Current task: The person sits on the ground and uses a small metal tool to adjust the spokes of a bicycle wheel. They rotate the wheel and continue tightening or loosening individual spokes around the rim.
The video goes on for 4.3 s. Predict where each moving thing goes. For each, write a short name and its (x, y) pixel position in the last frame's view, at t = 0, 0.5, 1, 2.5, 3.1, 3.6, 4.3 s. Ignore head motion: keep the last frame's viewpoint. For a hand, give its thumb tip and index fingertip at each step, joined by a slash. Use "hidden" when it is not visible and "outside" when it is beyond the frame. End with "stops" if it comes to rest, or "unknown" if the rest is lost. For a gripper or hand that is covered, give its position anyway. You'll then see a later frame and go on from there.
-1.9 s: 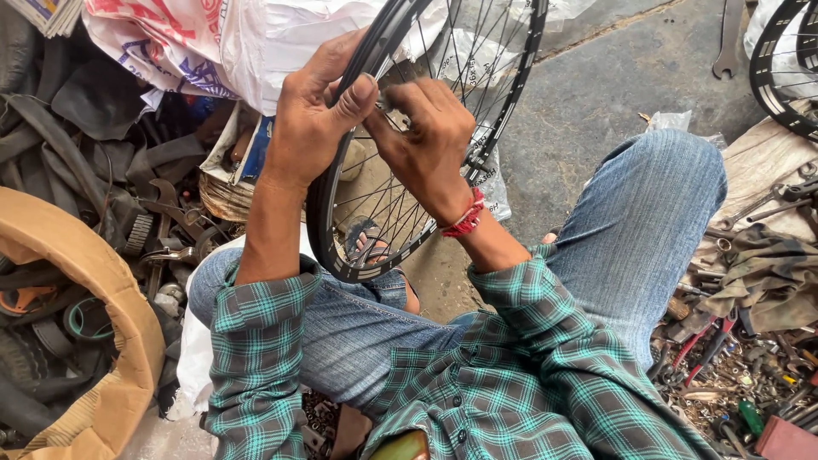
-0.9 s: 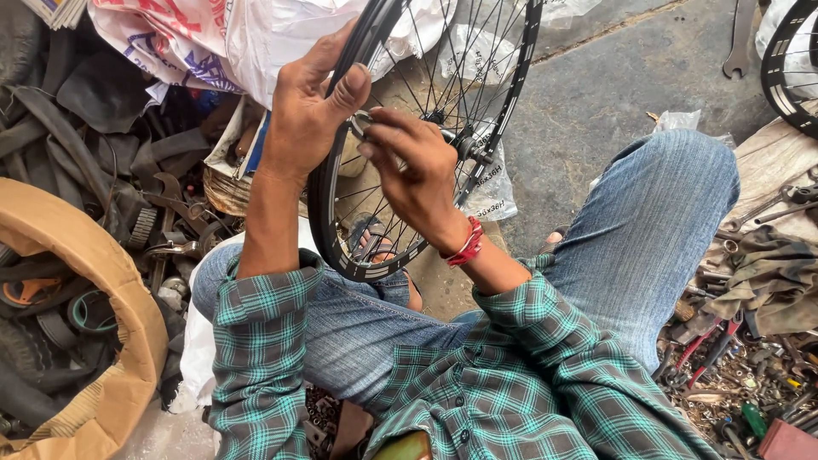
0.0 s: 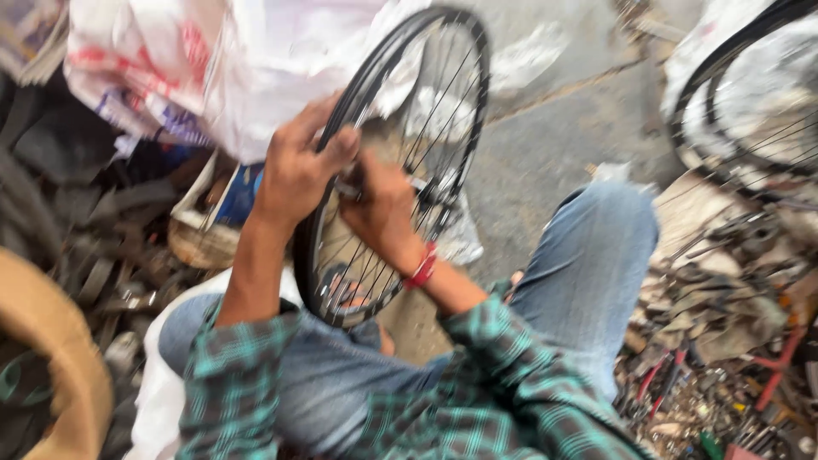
black spoked bicycle wheel: (399, 172) (388, 183) (379, 177) (376, 175) stops
small round metal spoke key: (349, 188) (354, 181) (341, 174) (346, 182) (363, 221) (322, 201) (325, 202)
left hand: (359, 136)/(355, 96) (355, 136)/(359, 94) (345, 127)/(345, 87) (352, 142)/(357, 91) (334, 121)/(336, 76) stops
right hand: (343, 183)/(350, 161) (339, 181)/(352, 173) (339, 188)/(346, 181) (338, 199)/(354, 194) (337, 209)/(346, 201) (325, 213)/(328, 199) (319, 218)/(324, 211)

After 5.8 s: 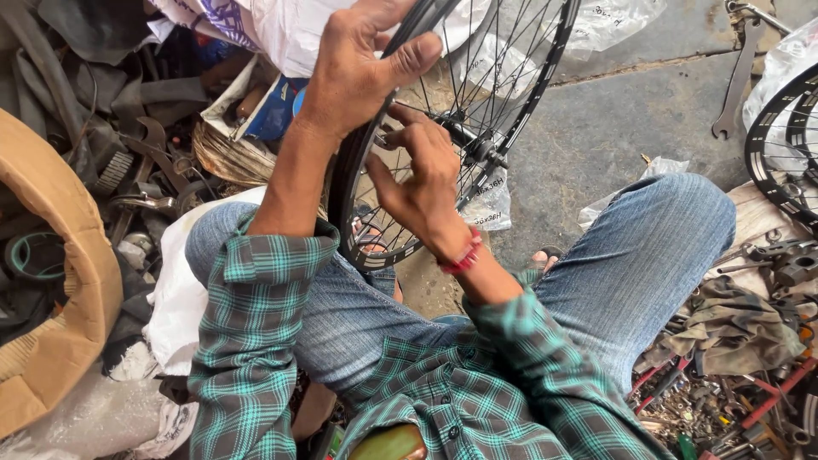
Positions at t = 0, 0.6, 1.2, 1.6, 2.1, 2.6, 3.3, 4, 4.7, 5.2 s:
small round metal spoke key: (383, 137) (386, 139) (385, 134) (395, 148) (387, 161) (373, 164) (373, 171) (370, 173) (377, 174) (390, 175)
left hand: (435, 51)/(440, 6) (436, 61)/(447, 21) (437, 69)/(452, 1) (435, 57)/(446, 20) (428, 56)/(438, 23) (426, 62)/(431, 11) (432, 64)/(440, 21) (441, 81)/(443, 49) (444, 68)/(449, 27) (453, 56)/(460, 11)
right hand: (377, 152)/(391, 143) (383, 155)/(384, 145) (387, 132)/(395, 135) (379, 149)/(404, 145) (388, 149)/(381, 153) (387, 155)/(365, 155) (383, 156)/(365, 157) (373, 182)/(371, 154) (373, 193)/(366, 166) (365, 179)/(390, 170)

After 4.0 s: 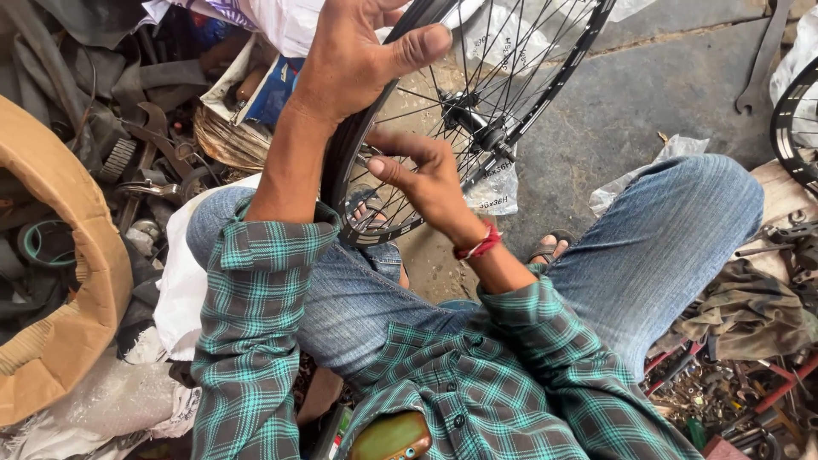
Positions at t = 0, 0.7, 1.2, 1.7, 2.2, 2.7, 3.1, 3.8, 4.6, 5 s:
black spoked bicycle wheel: (467, 100) (460, 98) (472, 100) (474, 103) (469, 100) (471, 105) (479, 97) (496, 97) stops
small round metal spoke key: (368, 156) (375, 157) (389, 158) (388, 162) (382, 154) (421, 122) (472, 28) (419, 86) (417, 91) (417, 82)
left hand: (438, 55)/(440, 19) (440, 40)/outside (450, 25)/outside (456, 36)/outside (440, 16)/outside (461, 55)/outside (450, 30)/outside (455, 34)/outside (455, 34)/outside (454, 34)/outside
right hand: (371, 165)/(369, 136) (372, 176)/(364, 149) (363, 162)/(388, 152) (380, 171)/(395, 161) (388, 169)/(397, 166) (421, 135)/(425, 135) (489, 28)/(481, 38) (439, 83)/(428, 86) (399, 88)/(403, 46) (405, 91)/(414, 70)

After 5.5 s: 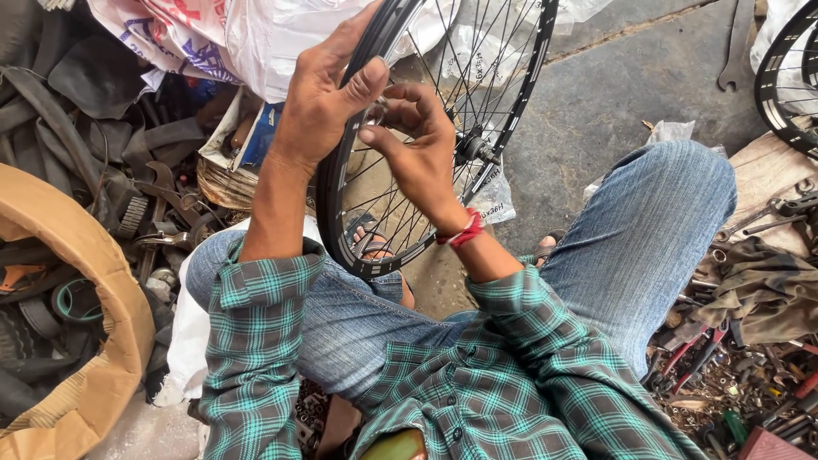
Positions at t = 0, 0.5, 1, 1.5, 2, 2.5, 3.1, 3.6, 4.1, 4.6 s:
black spoked bicycle wheel: (442, 123) (443, 123) (443, 122) (442, 119) (440, 118) (444, 120) (430, 125) (424, 120) stops
small round metal spoke key: (374, 112) (374, 119) (376, 119) (380, 117) (371, 118) (384, 111) (371, 120) (394, 130) (363, 142) (362, 144)
left hand: (384, 74)/(387, 5) (388, 75)/(391, 8) (384, 78)/(392, 11) (383, 79)/(390, 10) (384, 76)/(395, 9) (391, 76)/(398, 11) (390, 64)/(398, 15) (381, 64)/(390, 12) (380, 67)/(392, 19) (381, 65)/(394, 34)
right hand: (367, 128)/(385, 98) (381, 125)/(370, 90) (370, 125)/(388, 123) (357, 125)/(369, 74) (379, 123)/(368, 81) (355, 116)/(372, 100) (373, 139)/(373, 121) (399, 146)/(397, 139) (378, 148)/(371, 138) (373, 150)/(368, 147)

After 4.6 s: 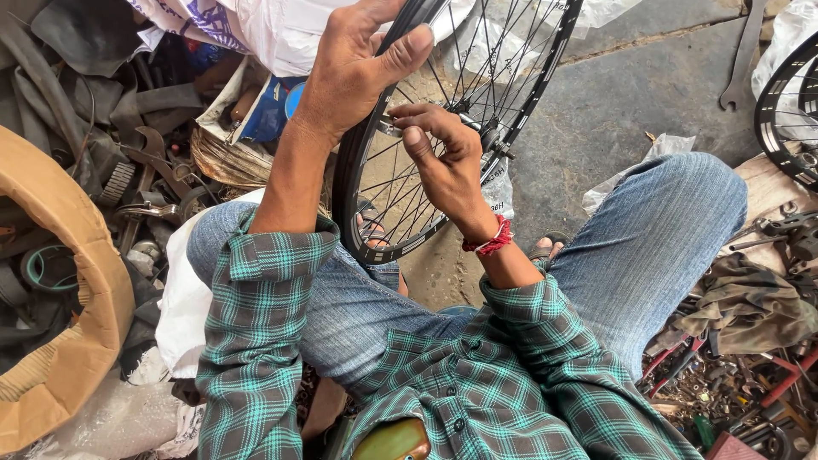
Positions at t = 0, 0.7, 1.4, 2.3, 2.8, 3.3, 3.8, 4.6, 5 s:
small round metal spoke key: (390, 125) (398, 137) (399, 130) (394, 133) (443, 92) (444, 38) (424, 41) (426, 80) (418, 76)
left hand: (427, 42)/(439, 12) (442, 66)/outside (448, 67)/outside (438, 60)/outside (435, 65)/(449, 8) (425, 35)/outside (415, 35)/outside (425, 46)/outside (423, 45)/outside
right hand: (401, 132)/(395, 128) (389, 137)/(398, 110) (391, 138)/(410, 126) (377, 149)/(405, 114) (416, 77)/(431, 73) (422, 47)/(428, 17) (425, 53)/(423, 23) (434, 62)/(432, 56) (435, 77)/(410, 60)

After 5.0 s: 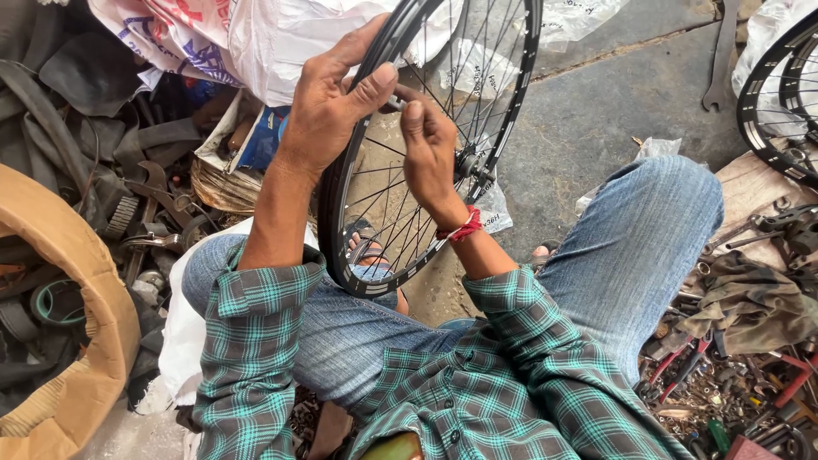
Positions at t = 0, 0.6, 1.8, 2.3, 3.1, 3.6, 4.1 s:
small round metal spoke key: (396, 101) (405, 91) (400, 106) (415, 117) (403, 115) (399, 108) (384, 140)
left hand: (394, 75)/(393, 19) (400, 79)/(400, 23) (396, 79)/(401, 28) (408, 87)/(414, 29) (401, 85)/(407, 28) (395, 78)/(403, 23) (388, 75)/(394, 22)
right hand: (411, 102)/(389, 86) (418, 84)/(383, 94) (409, 108)/(394, 101) (376, 118)/(382, 84) (379, 129)/(384, 96) (380, 125)/(399, 91) (386, 151)/(390, 142)

